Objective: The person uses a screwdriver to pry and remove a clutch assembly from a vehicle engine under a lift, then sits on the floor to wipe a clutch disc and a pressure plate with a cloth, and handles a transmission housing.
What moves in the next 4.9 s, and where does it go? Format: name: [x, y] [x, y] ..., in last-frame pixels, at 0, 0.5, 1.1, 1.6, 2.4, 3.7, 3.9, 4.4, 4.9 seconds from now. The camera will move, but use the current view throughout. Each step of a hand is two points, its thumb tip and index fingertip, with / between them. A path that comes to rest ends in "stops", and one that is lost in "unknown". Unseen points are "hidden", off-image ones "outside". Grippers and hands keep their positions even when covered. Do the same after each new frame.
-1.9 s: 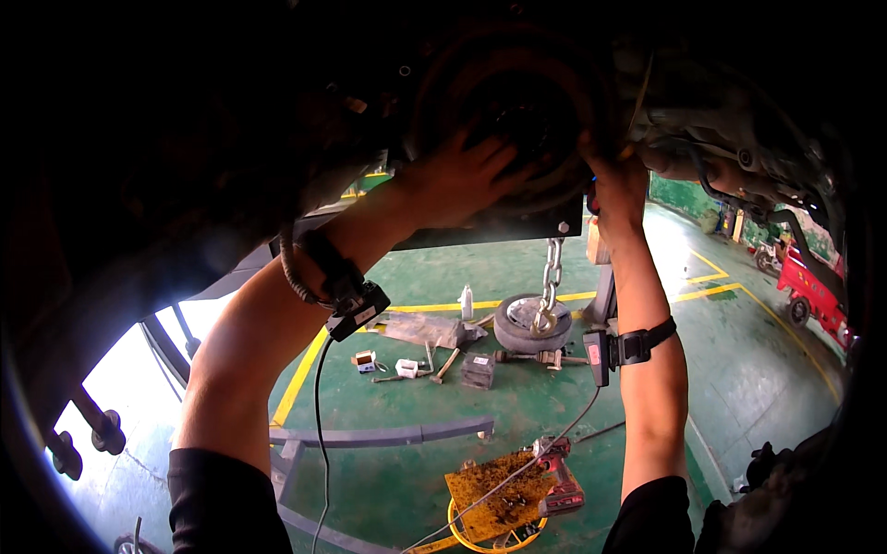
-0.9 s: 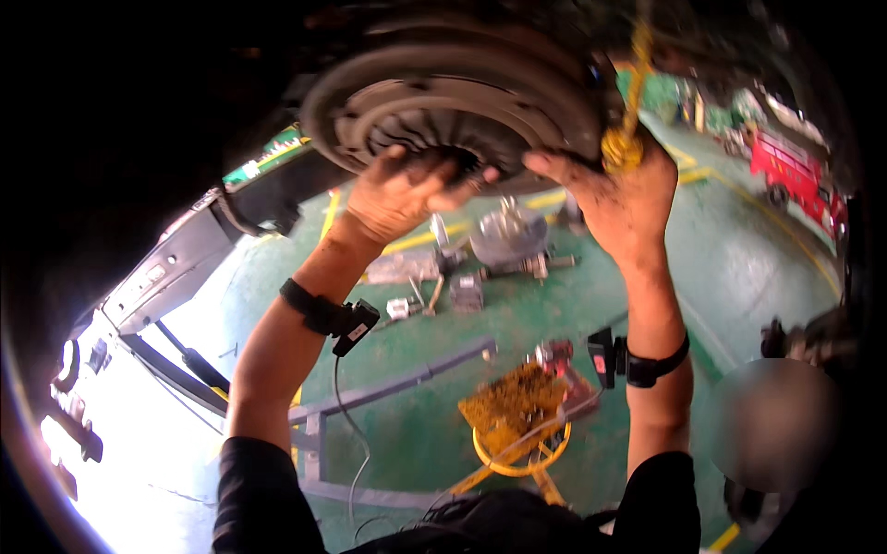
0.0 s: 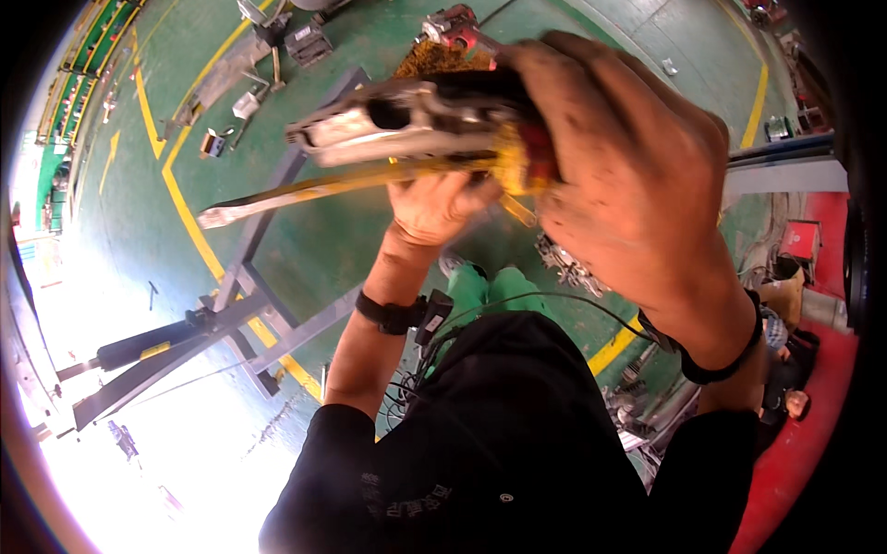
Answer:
clutch pressure plate: [409, 132] [551, 348] [584, 422] [562, 508] outside outside outside [380, 525] [368, 457]
clutch friction disc: [443, 86] [595, 310] [587, 408] [544, 484] [492, 538] [450, 543] [434, 542] [375, 508] [367, 448]
screwdriver with red handle and yellow shaft: [443, 169] [564, 396] [519, 468] [469, 488] [439, 526] [423, 529] [413, 536] [354, 520] [355, 451]
left hand: [486, 176]/[494, 142] [526, 272]/[555, 287] [573, 381]/[595, 351] [554, 483]/[587, 456] [500, 551]/[539, 534] outside/[492, 549] outside/[471, 551] [398, 522]/[411, 516] [384, 457]/[388, 455]
right hand: [572, 142]/[529, 51] [623, 360]/[624, 336] [552, 469]/[559, 463] [483, 499]/[491, 500] [435, 523]/[442, 529] [406, 521]/[411, 526] [391, 520]/[397, 525] [342, 490]/[347, 497] [347, 430]/[349, 435]

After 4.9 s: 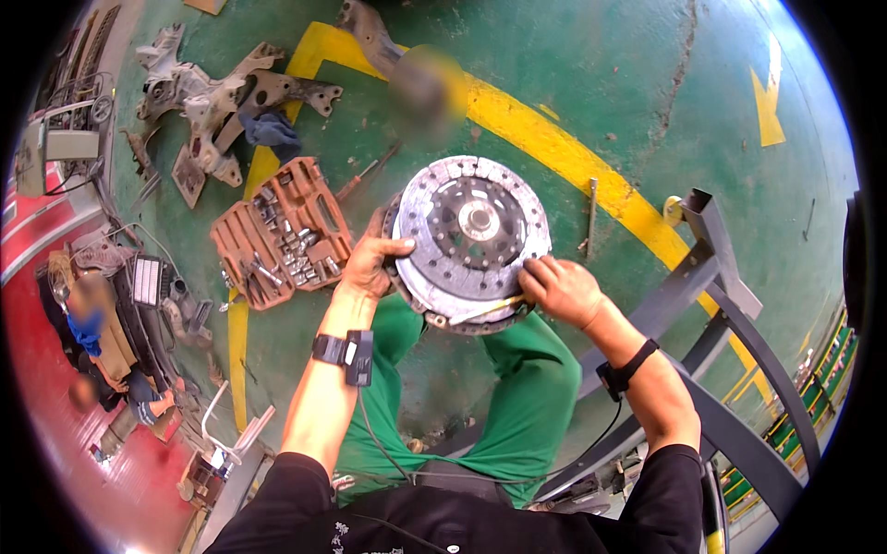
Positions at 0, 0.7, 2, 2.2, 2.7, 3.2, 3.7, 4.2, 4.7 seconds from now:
clutch pressure plate: [450, 298] [461, 205] [444, 207] stops
clutch friction disc: [473, 226] [480, 156] [463, 145] [465, 114] [437, 108] [437, 122] stops
screwdriver with red handle and yellow shaft: [499, 305] [492, 207] [550, 94] stops
left hand: [410, 245]/[407, 197] [434, 168]/[443, 144] [396, 110]/[408, 121] [397, 96]/[436, 122] [385, 118]/[401, 106] [385, 127]/[399, 106] [385, 127]/[402, 105] [376, 134]/[402, 111] [363, 123]/[394, 103]
right hand: [532, 292]/[527, 274] [516, 200]/[511, 192] [488, 147]/[495, 139] [504, 147]/[499, 138] [527, 151]/[522, 116] [530, 127]/[516, 117] [529, 131]/[515, 120] stops

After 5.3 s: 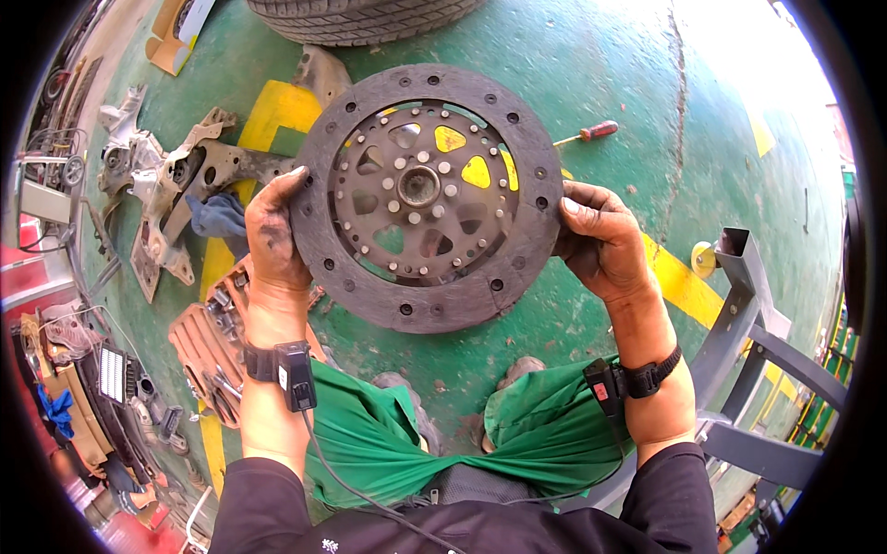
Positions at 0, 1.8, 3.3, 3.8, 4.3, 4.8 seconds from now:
clutch friction disc: [424, 194] [431, 197] [431, 199] [442, 194] [490, 157] [511, 191]
left hand: [292, 177]/[318, 164] [295, 181]/[321, 161] [267, 182]/[311, 159] [295, 176]/[320, 164] [341, 187]/[381, 188] [384, 196]/[424, 197]
right hand: [570, 198]/[536, 186] [570, 192]/[538, 189] [560, 194]/[531, 190] [575, 188]/[551, 180] [621, 180]/[581, 163] [589, 185]/[588, 153]

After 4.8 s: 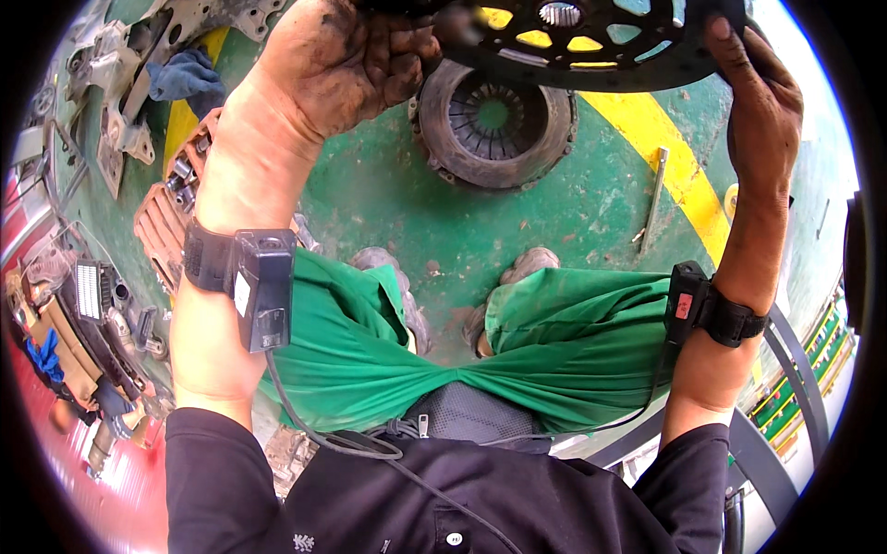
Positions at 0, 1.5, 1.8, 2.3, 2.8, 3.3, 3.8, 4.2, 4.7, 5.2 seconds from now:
clutch pressure plate: [493, 122] [493, 122] [493, 122] [493, 122] [411, 72] [512, 38] outside stops
clutch friction disc: [568, 35] [496, 121] [496, 122] [499, 124] [504, 116] [539, 5] outside outside outside outside
right hand: [712, 40]/[704, 9] [574, 98]/[583, 93] [570, 124]/[586, 119] [521, 183]/[514, 187] [516, 168]/[507, 173] [578, 1]/[576, 11] [542, 94]/[528, 91] [556, 105]/[557, 105] [555, 141]/[563, 148] [560, 143]/[566, 147]

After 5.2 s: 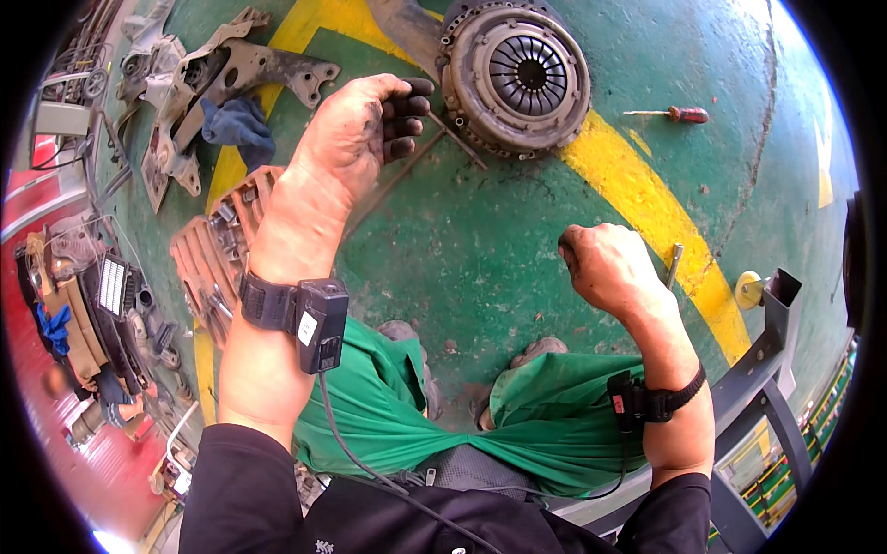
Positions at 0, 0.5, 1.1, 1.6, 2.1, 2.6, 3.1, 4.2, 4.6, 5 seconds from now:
right hand: [576, 254]/[581, 256] [573, 261]/[579, 262] [564, 270]/[576, 270] [557, 275]/[568, 271] [553, 269]/[565, 264] [548, 272]/[564, 267] stops

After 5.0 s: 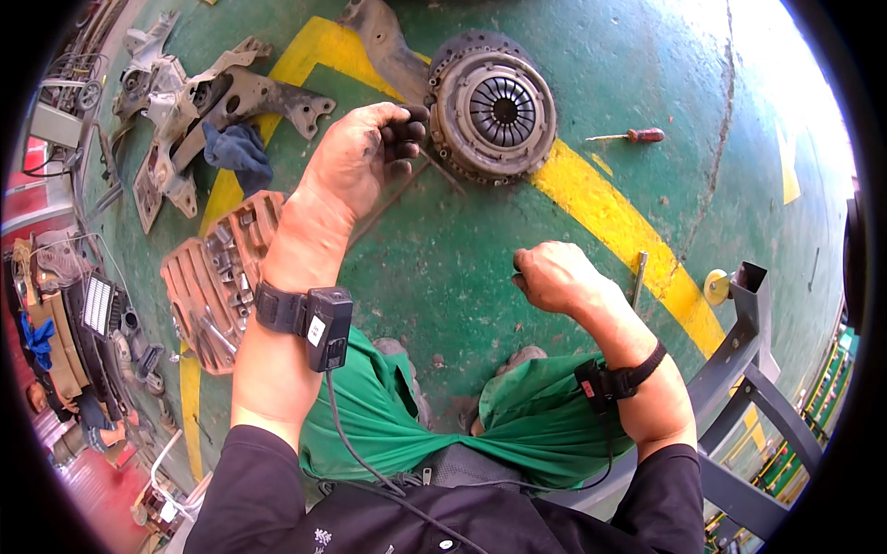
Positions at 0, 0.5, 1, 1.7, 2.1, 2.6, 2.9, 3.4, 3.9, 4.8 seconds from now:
left hand: [400, 110]/[418, 114] [401, 109]/[419, 112] [402, 110]/[421, 114] [398, 111]/[422, 116] [394, 113]/[420, 117] [409, 116]/[428, 121] [430, 116]/[443, 123] [456, 121]/[474, 130] [448, 124]/[468, 131] [248, 139]/[229, 158]

